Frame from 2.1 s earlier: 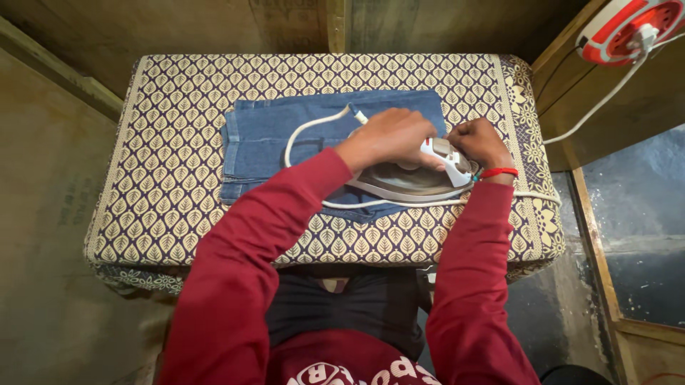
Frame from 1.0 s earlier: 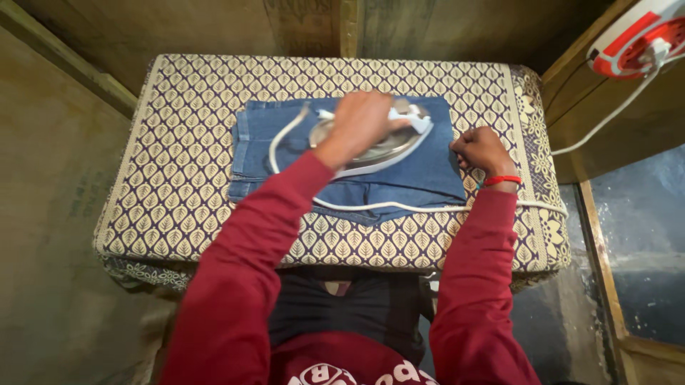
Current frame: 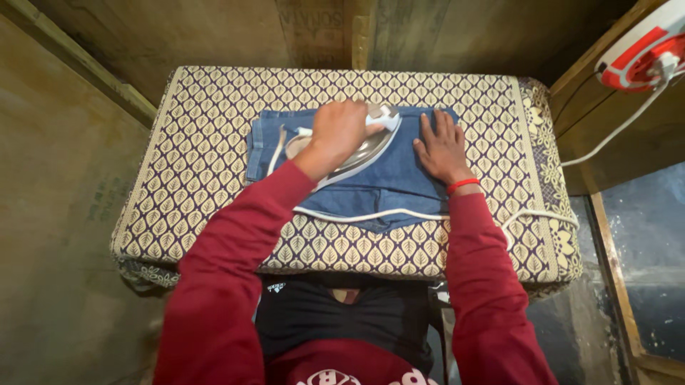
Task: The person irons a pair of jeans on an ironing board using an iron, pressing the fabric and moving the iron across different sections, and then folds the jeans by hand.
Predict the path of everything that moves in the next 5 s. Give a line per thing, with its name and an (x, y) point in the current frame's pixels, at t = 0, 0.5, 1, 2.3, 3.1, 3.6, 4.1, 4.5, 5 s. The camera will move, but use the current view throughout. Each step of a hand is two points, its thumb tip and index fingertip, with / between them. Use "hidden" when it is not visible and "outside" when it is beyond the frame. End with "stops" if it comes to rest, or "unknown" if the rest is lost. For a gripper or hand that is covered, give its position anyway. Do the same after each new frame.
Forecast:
white and grey steam iron: (345, 145) (323, 149) (299, 154) (335, 144) (375, 140) (340, 166) (391, 165) (385, 172) (367, 174)
left hand: (384, 130)/(358, 119) (354, 135)/(330, 121) (329, 136)/(312, 122) (361, 144)/(343, 123) (398, 143)/(383, 121) (357, 168)/(342, 144) (412, 170)/(400, 146) (410, 174)/(393, 152) (398, 171)/(375, 149)
right hand: (415, 141)/(424, 113) (412, 144)/(426, 116) (413, 145)/(426, 115) (426, 142)/(427, 115) (455, 128)/(454, 102) (453, 129)/(450, 104) (457, 129)/(455, 107) stops

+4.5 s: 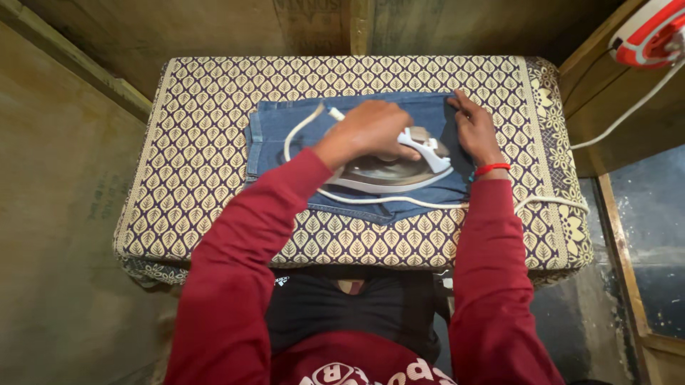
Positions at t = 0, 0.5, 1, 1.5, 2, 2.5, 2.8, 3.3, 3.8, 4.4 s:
white and grey steam iron: (387, 160) (369, 163) (258, 181) (284, 145) (250, 172) (248, 163) (229, 184) (244, 140) (258, 149) (355, 106)
left hand: (414, 163)/(396, 140) (401, 159)/(377, 138) (282, 164)/(250, 151) (306, 123)/(276, 115) (263, 146)/(228, 144) (261, 137)/(230, 135) (235, 163)/(203, 164) (249, 116)/(222, 111) (272, 142)/(256, 118) (387, 98)/(365, 81)

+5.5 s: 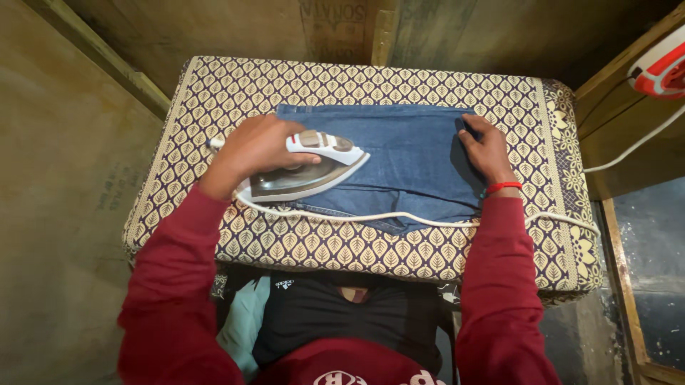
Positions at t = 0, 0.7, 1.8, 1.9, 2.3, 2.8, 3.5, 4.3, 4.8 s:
white and grey steam iron: (300, 166) (357, 160) (413, 157) (413, 157) (413, 157) (413, 157) (520, 170) (580, 91) (579, 92)
white iron power cord: (412, 217) (412, 217) (412, 217) (412, 217) (412, 217) (412, 217) (412, 217) (412, 217) (458, 253)
left hand: (316, 165)/(301, 143) (381, 162)/(364, 139) (313, 93)/(320, 80) (313, 114)/(321, 100) (336, 147)/(329, 115) stops
right hand: (462, 132)/(465, 118) (462, 133)/(464, 118) (529, 109)/(522, 102) (531, 109)/(523, 104) (440, 184)/(441, 163) (435, 150)/(433, 152) (526, 161)/(536, 166) (571, 129)/(591, 126) (460, 221)/(462, 204)

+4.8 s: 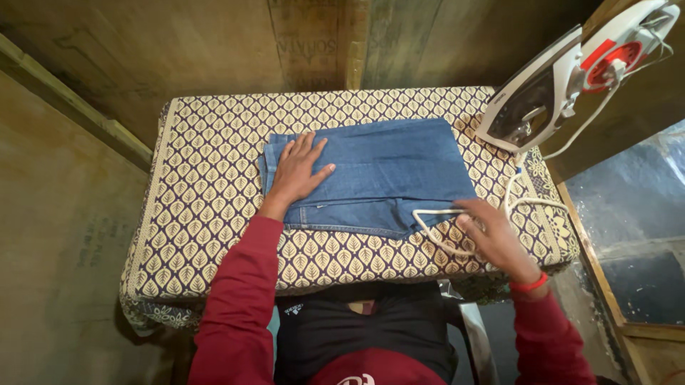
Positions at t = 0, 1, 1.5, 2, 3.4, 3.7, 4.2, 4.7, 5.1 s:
blue denim jeans: (369, 175) (369, 175) (369, 175) (356, 164) (376, 176) (370, 174) (321, 161) (331, 167) (340, 156)
white iron power cord: (462, 250) (570, 253) (560, 251) stops
left hand: (333, 166)/(323, 138) (316, 160)/(305, 136) (274, 147)/(260, 140) (272, 155)/(261, 148) (391, 188)/(385, 163) (395, 209)/(389, 167) (349, 141)/(354, 135) (351, 144)/(352, 130) (346, 139)/(344, 123)
right hand: (462, 220)/(459, 204) (537, 266)/(556, 273) (455, 155)/(470, 152) (454, 158)/(468, 170) (454, 185)/(477, 182) (459, 169)/(476, 158) (324, 205)/(320, 197) (315, 221)/(315, 198) (350, 179)/(354, 156)

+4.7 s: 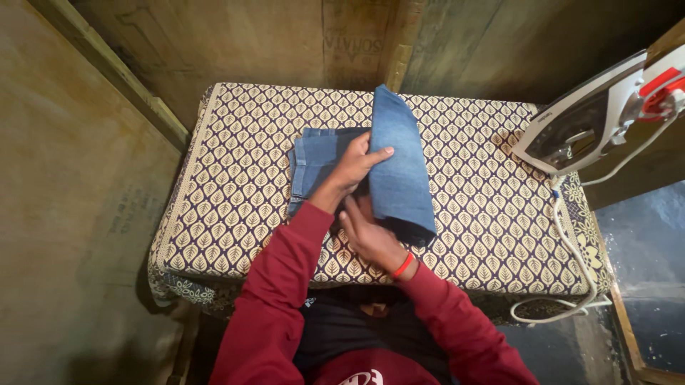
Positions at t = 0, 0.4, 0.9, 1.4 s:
blue denim jeans: (391, 171) (396, 162) (386, 159) (368, 162)
left hand: (391, 150)/(393, 136) (387, 145)/(387, 129) (369, 143)/(369, 125) (331, 151)/(330, 134)
right hand: (344, 221)/(346, 198) (382, 184)/(389, 162) (368, 191)/(373, 169) (362, 201)/(361, 180)

